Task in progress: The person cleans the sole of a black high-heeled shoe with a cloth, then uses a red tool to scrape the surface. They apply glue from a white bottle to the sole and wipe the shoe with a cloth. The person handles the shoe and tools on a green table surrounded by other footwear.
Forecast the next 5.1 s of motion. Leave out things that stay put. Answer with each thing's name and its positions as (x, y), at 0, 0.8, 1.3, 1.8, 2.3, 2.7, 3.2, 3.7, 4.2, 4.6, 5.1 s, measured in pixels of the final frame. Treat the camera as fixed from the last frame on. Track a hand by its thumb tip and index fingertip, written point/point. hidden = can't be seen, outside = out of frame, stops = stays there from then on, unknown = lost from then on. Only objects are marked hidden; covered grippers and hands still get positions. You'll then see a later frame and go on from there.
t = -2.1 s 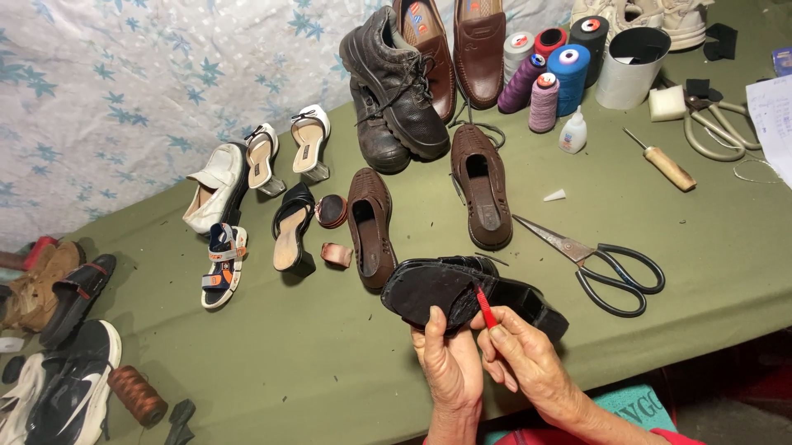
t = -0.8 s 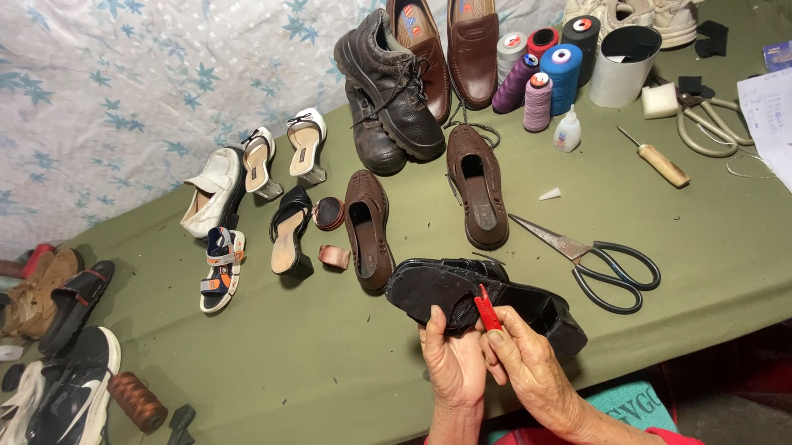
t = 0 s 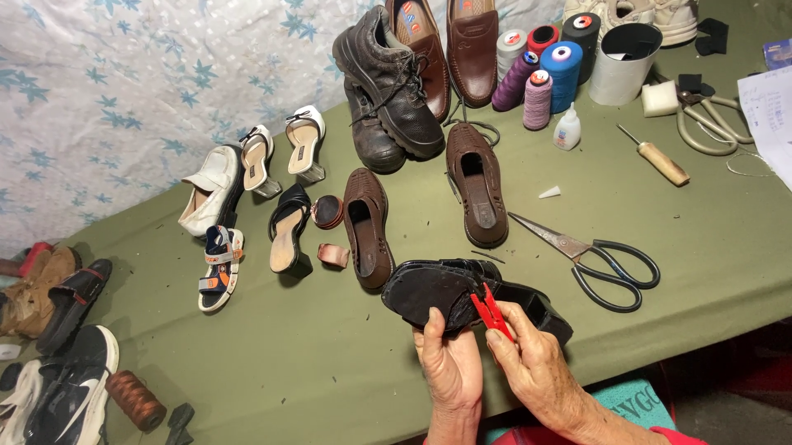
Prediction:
black high-heeled sandal: (473, 298) (470, 298) (467, 297) (462, 296) (455, 299) (462, 301) (466, 302) (459, 301) stops
red thread snips: (491, 314) (487, 309) (480, 310) (474, 309) (468, 315) (471, 314) (475, 311) (470, 319) (464, 323) (469, 314) (471, 313)
left hand: (433, 312)/(421, 285) (431, 313)/(422, 287) (427, 313)/(419, 289) (428, 314)/(419, 298) (420, 316)/(413, 301) (426, 318)/(419, 308) (426, 317)/(422, 314) (420, 316)/(411, 299) (412, 315)/(410, 294) (418, 316)/(413, 298) (415, 320)/(406, 293)
right hand: (491, 334)/(484, 313) (492, 328)/(479, 326) (485, 332)/(468, 325) (480, 330)/(464, 341) (476, 337)/(454, 342) (478, 333)/(458, 339) (477, 333)/(462, 339) (476, 339)/(459, 347) (474, 341)/(452, 347) (475, 332)/(460, 343) (480, 330)/(468, 344)

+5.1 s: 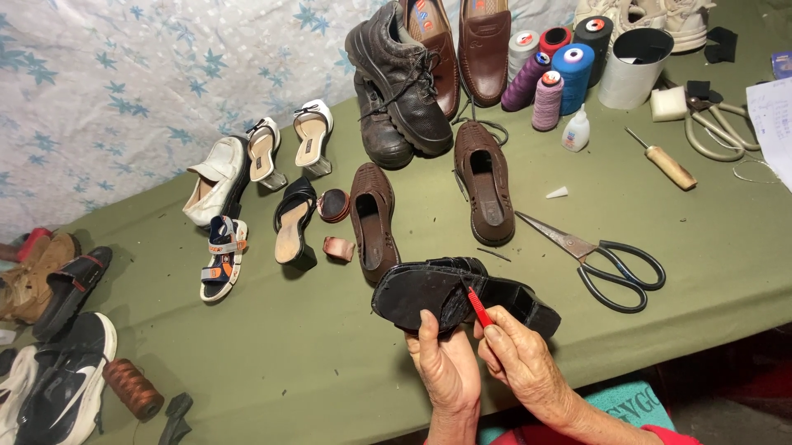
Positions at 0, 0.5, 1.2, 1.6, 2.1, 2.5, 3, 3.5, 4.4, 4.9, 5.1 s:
black high-heeled sandal: (463, 298) (465, 301) (453, 297) (454, 297) (461, 328) (458, 334) (462, 330) (463, 301) (469, 305) (469, 326) (465, 336)
red thread snips: (479, 309) (481, 307) (486, 318) (482, 317) (547, 283) (534, 316) (538, 313) (525, 283) (548, 227) (531, 263) (539, 264)
left hand: (423, 315)/(414, 288) (431, 320)/(423, 294) (416, 315)/(406, 290) (414, 315)/(404, 291) (425, 298)/(424, 280) (437, 293)/(440, 281) (450, 292)/(449, 289) (458, 258)/(458, 254) (474, 284)/(470, 278) (477, 319)/(475, 304) (469, 322)/(476, 291)
right hand: (489, 326)/(475, 340) (489, 324)/(474, 335) (496, 335)/(469, 330) (494, 336)/(467, 334) (561, 290)/(532, 299) (543, 318)/(527, 341) (544, 313)/(544, 336) (534, 283)/(546, 306) (555, 239)/(535, 229) (547, 272)/(523, 255) (551, 270)/(532, 264)

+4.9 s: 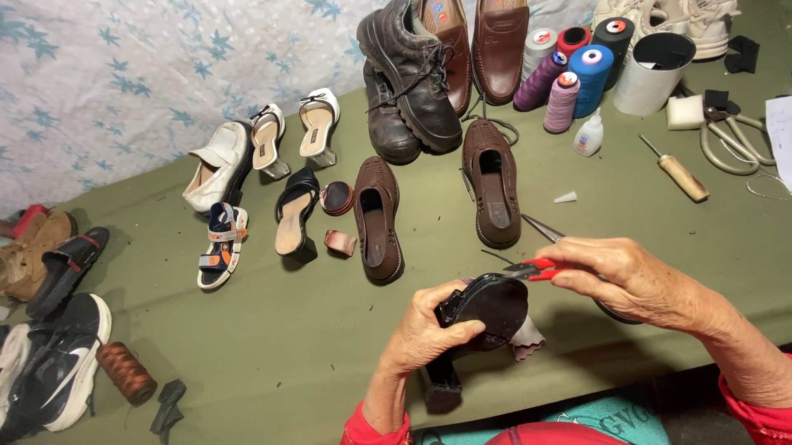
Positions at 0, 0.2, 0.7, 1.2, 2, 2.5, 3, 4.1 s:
black high-heeled sandal: (474, 330) (469, 340) (481, 351) (500, 383) (495, 399) (478, 369) (462, 336) (447, 333)
red thread snips: (541, 269) (548, 270) (544, 295) (583, 308) (564, 338) (560, 286) (502, 279) (586, 212)
left hand: (482, 324)/(480, 307) (475, 326)/(482, 295) (486, 334)/(490, 312) (503, 364)/(504, 344) (498, 380)/(499, 359) (487, 347)/(490, 333) (462, 308)/(457, 302) (424, 300)/(428, 277)
right hand: (557, 280)/(532, 261) (561, 278)/(541, 270) (552, 310)/(545, 287) (585, 325)/(573, 295) (568, 343)/(560, 330) (570, 299)/(549, 287) (510, 290)/(491, 285) (585, 223)/(595, 212)

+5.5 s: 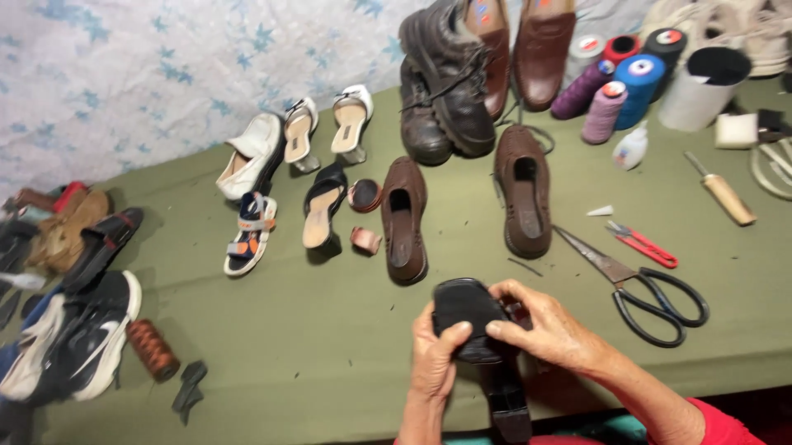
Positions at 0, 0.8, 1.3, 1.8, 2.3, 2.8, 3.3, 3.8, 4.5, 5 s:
black high-heeled sandal: (480, 346) (467, 336) (470, 333) (485, 347) (497, 366) (486, 362) (483, 359) (478, 356) stops
white glue bottle: (631, 147) (637, 152) (645, 165) (591, 252) (554, 324) (537, 334) (532, 332) (529, 333) stops
left hand: (468, 325)/(460, 297) (435, 311)/(426, 289) (439, 307)/(432, 284) (450, 320)/(447, 296) (466, 340)/(484, 315) (459, 342)/(465, 312) (457, 342)/(463, 308) (450, 336)/(446, 314) stops
right hand: (493, 327)/(490, 301) (620, 162)/(656, 152) (630, 172)/(661, 159) (585, 277)/(591, 239) (561, 343)/(550, 306) (544, 349)/(531, 313) (539, 344)/(526, 311) (537, 343)/(524, 310) (530, 341)/(520, 310) (530, 345)/(518, 315)

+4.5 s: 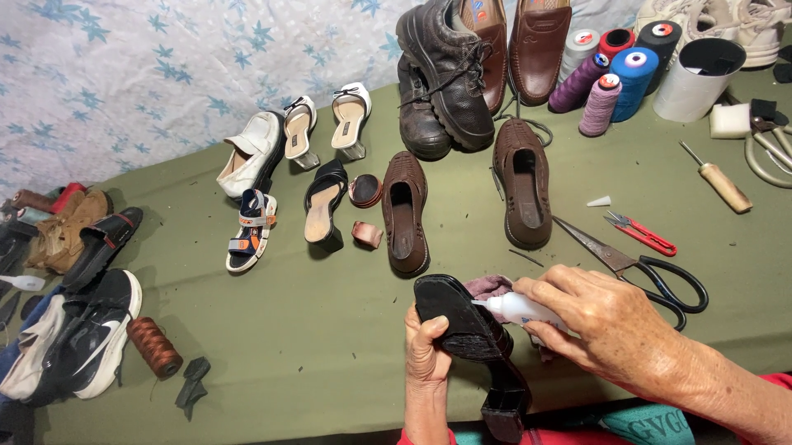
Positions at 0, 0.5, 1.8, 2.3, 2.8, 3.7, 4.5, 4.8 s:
black high-heeled sandal: (473, 341) (474, 342) (473, 341) (482, 338) (473, 329) (484, 327) (483, 336) (475, 332)
white glue bottle: (522, 309) (523, 314) (531, 311) (609, 168) (622, 153) stops
left hand: (444, 321)/(441, 298) (446, 319)/(442, 299) (451, 315)/(448, 293) (458, 307)/(453, 283) (451, 300)/(444, 278) (464, 296)/(459, 275) (467, 303)/(460, 285) (456, 302)/(446, 282)
right hand: (528, 319)/(517, 289) (528, 323)/(515, 294) (539, 324)/(525, 289) (606, 183)/(622, 166) (614, 163)/(640, 153) (556, 257)/(543, 250) (503, 281)/(497, 288) (483, 286)/(475, 285)

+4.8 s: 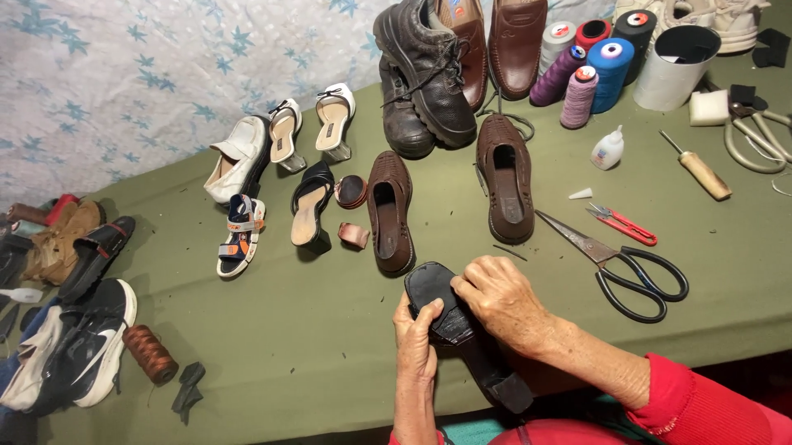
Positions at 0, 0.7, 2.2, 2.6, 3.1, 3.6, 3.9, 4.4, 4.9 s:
black high-heeled sandal: (460, 329) (452, 354) (437, 270) (442, 276) (446, 276) (445, 275) (438, 269) (438, 268) (431, 274)
white glue bottle: (608, 150) (608, 150) (608, 150) (608, 150) (608, 150) (608, 150) (610, 148) (537, 234) (496, 281)
left hand: (442, 300)/(432, 281) (420, 322)/(421, 314) (422, 312)/(414, 298) (437, 320)/(429, 301) (444, 320)/(436, 304) (434, 319)/(430, 300) (430, 316)/(423, 293) (428, 317)/(422, 289) (426, 328)/(412, 300)
right hand: (466, 283)/(459, 282) (445, 313)/(435, 309) (491, 307)/(487, 301) (458, 311)/(443, 313) (462, 307)/(453, 313) (606, 172)/(642, 150) (599, 159)/(626, 147) (548, 255)/(542, 223) (512, 287)/(499, 269)

